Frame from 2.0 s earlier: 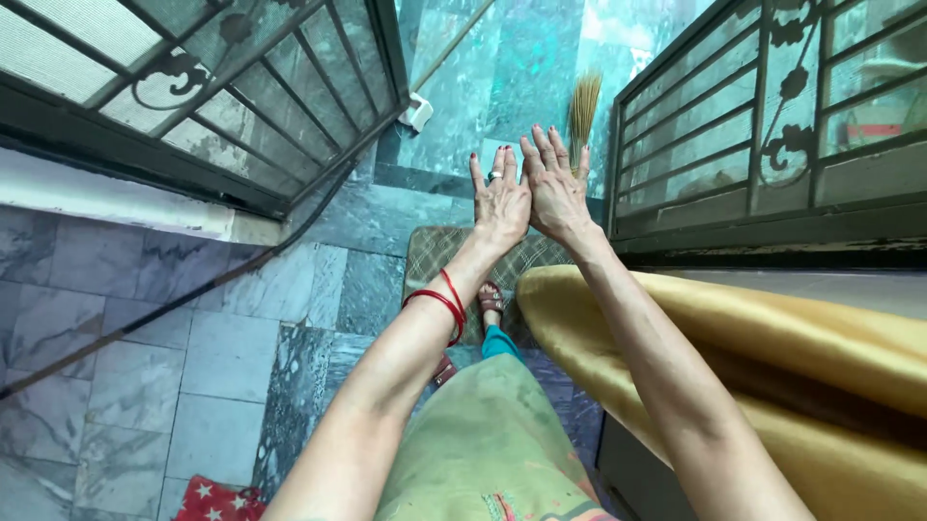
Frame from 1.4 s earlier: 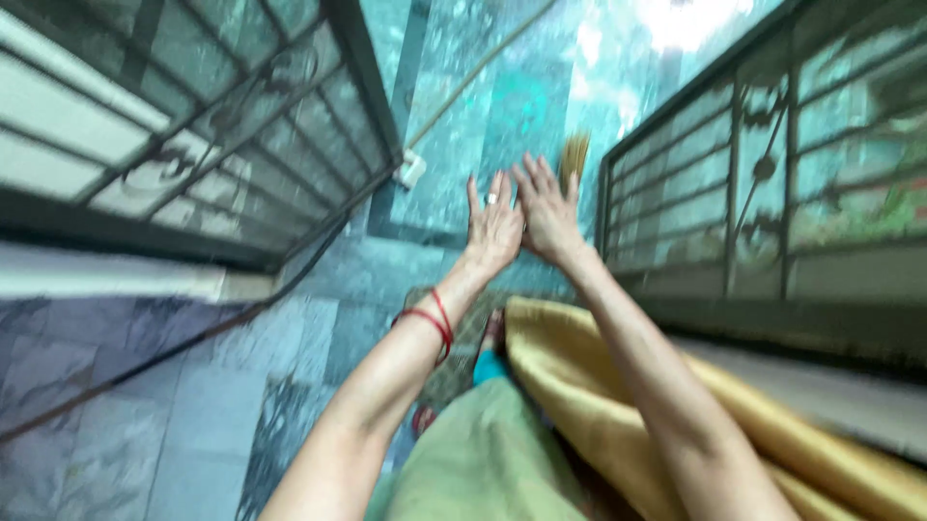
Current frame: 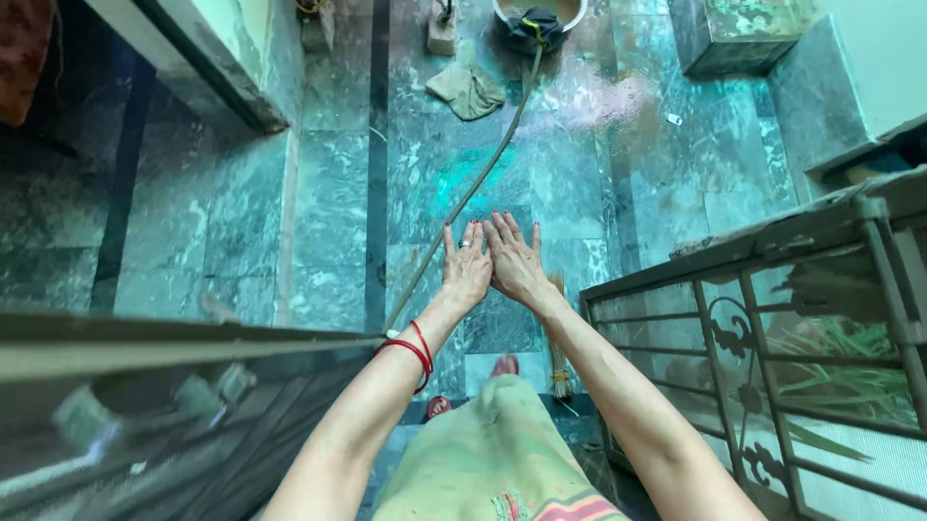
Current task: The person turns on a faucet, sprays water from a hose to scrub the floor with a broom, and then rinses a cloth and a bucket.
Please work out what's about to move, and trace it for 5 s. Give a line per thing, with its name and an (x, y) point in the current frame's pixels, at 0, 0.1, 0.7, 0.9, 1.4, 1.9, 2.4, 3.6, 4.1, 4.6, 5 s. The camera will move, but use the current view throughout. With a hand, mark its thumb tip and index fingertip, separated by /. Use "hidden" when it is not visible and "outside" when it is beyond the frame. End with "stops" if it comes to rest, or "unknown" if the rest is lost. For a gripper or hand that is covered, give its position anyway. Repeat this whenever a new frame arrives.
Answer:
tan rubber hose: (475, 188) (475, 188) (475, 188) (475, 188) (475, 188) (475, 188) (531, 74) (546, 28) outside (576, 15) (586, 54)
left hand: (482, 264)/(487, 233) (493, 236)/(498, 208) (542, 118)/(548, 95) (547, 87)/(554, 65) (548, 28)/(558, 4) (538, 45)/(544, 24) (531, 82)/(525, 69) (541, 50)/(541, 33) (554, 30)/outside (572, 73)/(563, 62) (573, 114)/(567, 104)
right hand: (487, 267)/(489, 221) (497, 235)/(499, 191) (554, 102)/(551, 76) (559, 72)/(557, 47) (564, 6)/outside (549, 26)/(550, 15) (531, 80)/(537, 79) (545, 18)/(547, 22) (562, 3)/(558, 13) outside outside

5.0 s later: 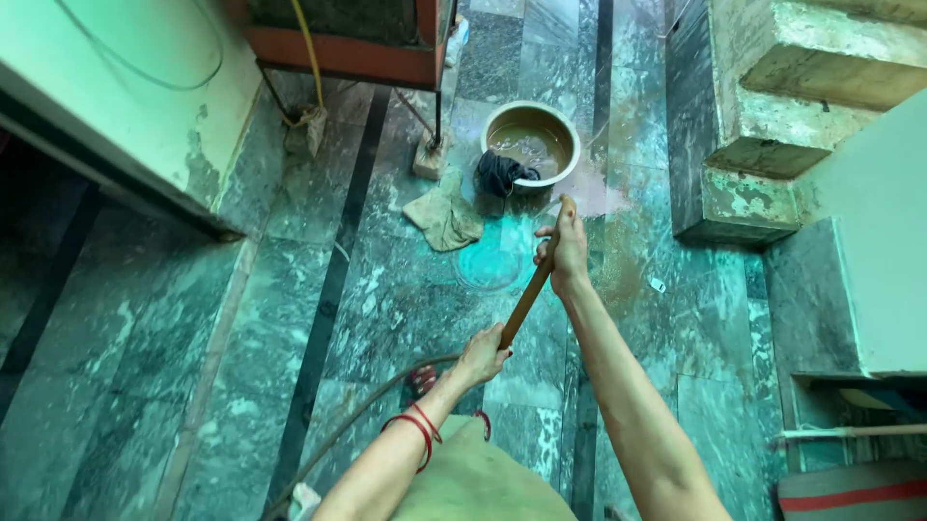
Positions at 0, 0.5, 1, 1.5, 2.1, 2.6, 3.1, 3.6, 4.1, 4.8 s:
tan rubber hose: (527, 297) (489, 391) (446, 507) outside outside outside outside outside outside outside
small white folded cloth: (303, 501) (303, 501) (303, 501) (303, 501) (303, 501) (303, 501) (303, 501) (303, 501) (303, 501) outside
metal grille screen door: hidden outside outside outside outside outside outside outside outside (183, 498)
left hand: (508, 350)/(504, 336) (479, 456)/(478, 433) outside outside outside outside outside outside outside/(260, 496) outside
right hand: (568, 211)/(561, 205) (506, 294)/(493, 279) (497, 432)/(514, 388) outside outside outside outside outside outside outside

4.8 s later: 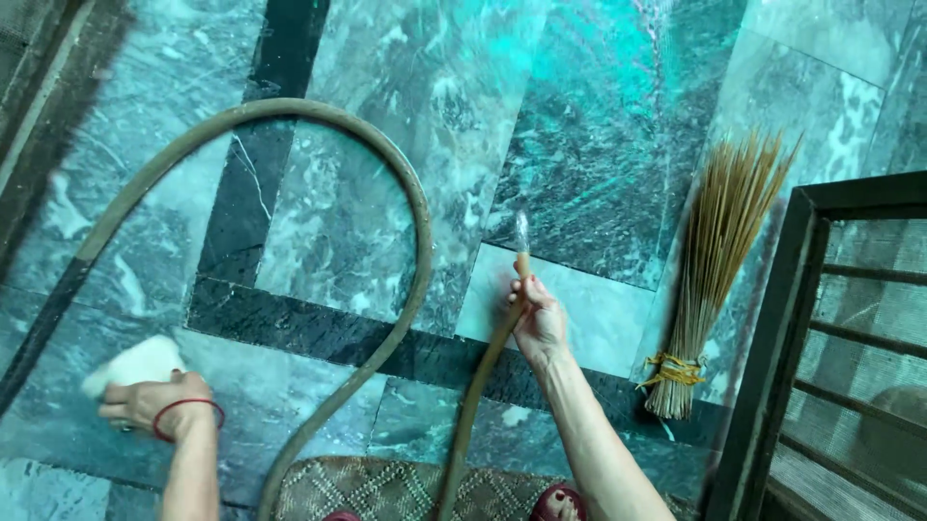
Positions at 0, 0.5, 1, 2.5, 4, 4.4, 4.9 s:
tan rubber hose: (466, 412) (521, 429) (507, 435) (270, 413) (223, 464) (266, 459) outside
straw hand broom: (710, 278) (710, 278) (596, 254) (456, 182) (456, 182) (466, 155) (522, 300)
small white folded cloth: (138, 368) (122, 392) stops
left hand: (184, 362)/(159, 378) (557, 302)/(528, 276) (544, 312)/(528, 306) (157, 275)/(158, 273) (54, 264)/(60, 269) (226, 264)/(228, 262) (213, 329)/(200, 325)
right hand: (534, 275)/(520, 263) (644, 313)/(709, 302) (636, 340)/(653, 316) (241, 257)/(287, 204) (423, 412)/(450, 353) (493, 267)/(537, 220) (549, 413)/(581, 381)

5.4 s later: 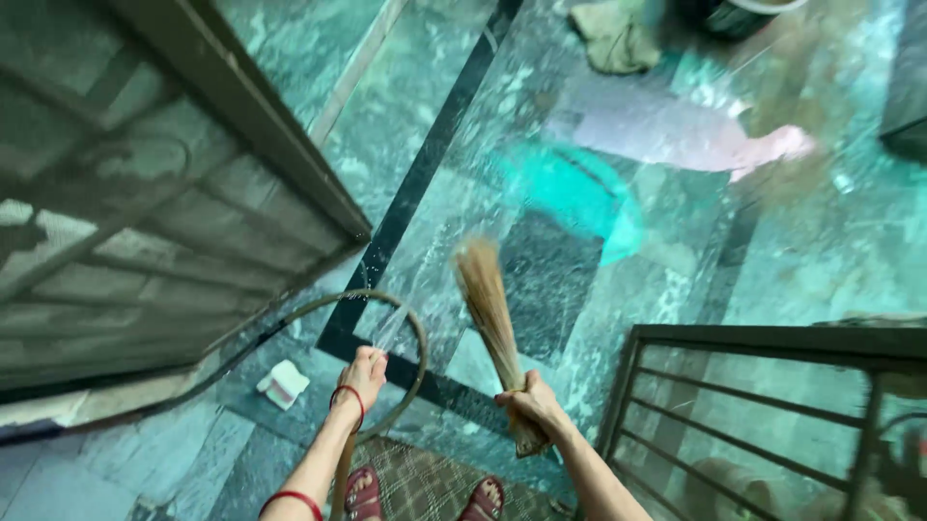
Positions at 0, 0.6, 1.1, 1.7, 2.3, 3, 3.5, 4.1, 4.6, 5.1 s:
tan rubber hose: (391, 415) (434, 364) (435, 289) (428, 265) (432, 237) (413, 180) (417, 128) (415, 120) (420, 90) (423, 72)
straw hand broom: (497, 340) (473, 224) (481, 149) (487, 75) (387, 82) (372, 109) (420, 62) (473, 29) (453, 24) (440, 75)
left hand: (383, 356)/(378, 356) (456, 268)/(450, 273) (441, 206)/(438, 216) (405, 198)/(410, 214) (372, 191)/(373, 209) (386, 132)/(384, 139) (403, 74)/(398, 84) (410, 49)/(401, 49) (411, 23)/(406, 24) (442, 26)/(438, 22)
right hand: (497, 395)/(520, 383) (478, 296)/(498, 276) (498, 229)/(511, 201) (509, 151)/(510, 129) (438, 147)/(432, 130) (415, 132)/(412, 131) (470, 107)/(466, 97) (485, 86)/(497, 68) (488, 65)/(486, 45) (475, 120)/(465, 111)

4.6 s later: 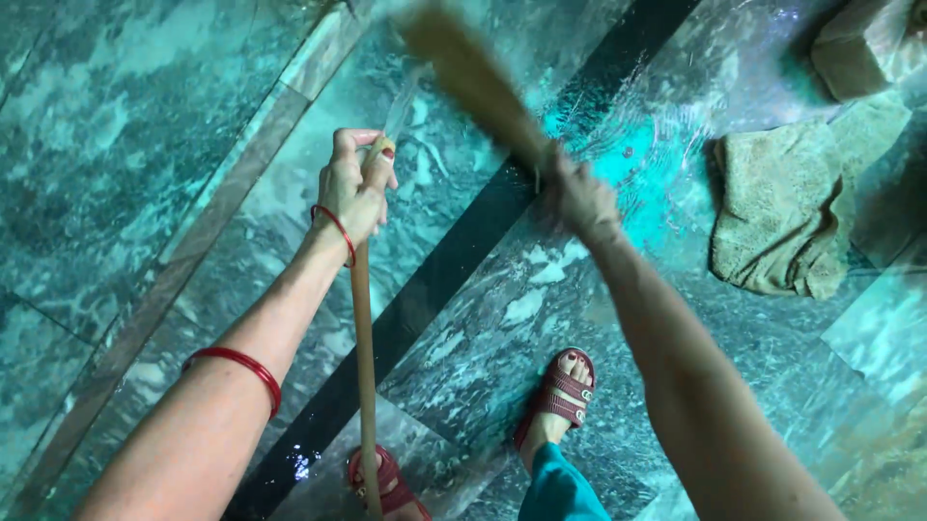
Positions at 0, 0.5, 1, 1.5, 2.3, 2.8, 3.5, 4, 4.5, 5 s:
tan rubber hose: (365, 369) (374, 361) (478, 339) (535, 128) (581, 34) outside outside outside outside outside
straw hand broom: (500, 113) (428, 264) (679, 120) (785, 22) (814, 93) stops
left hand: (388, 152)/(377, 138) (462, 176)/(458, 154) (569, 132)/(567, 113) outside outside outside (557, 110)/(569, 57) outside outside outside
right hand: (551, 187)/(561, 139) (492, 305)/(481, 266) (677, 223)/(658, 215) (726, 123)/(770, 114) outside outside outside outside outside outside

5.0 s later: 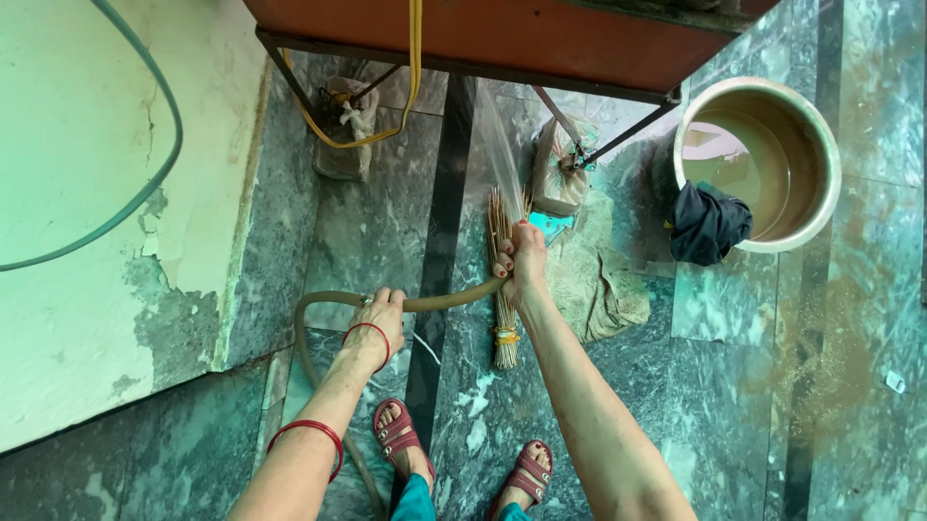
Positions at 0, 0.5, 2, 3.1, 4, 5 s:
tan rubber hose: (417, 304) (417, 327) (360, 295) (396, 278) (515, 343) (679, 418)
straw hand broom: (504, 282) (504, 282) (501, 266) (505, 290) (611, 484) (677, 464)
left hand: (394, 327)/(397, 301) (388, 342)/(391, 316) (465, 330)/(460, 317) (479, 324)/(475, 310) (561, 456)/(557, 441) (724, 501)/(720, 488)
right hand: (519, 224)/(516, 224) (533, 301)/(528, 305) (491, 330)/(520, 315) (514, 334)/(529, 343) outside (635, 501)/(660, 517)

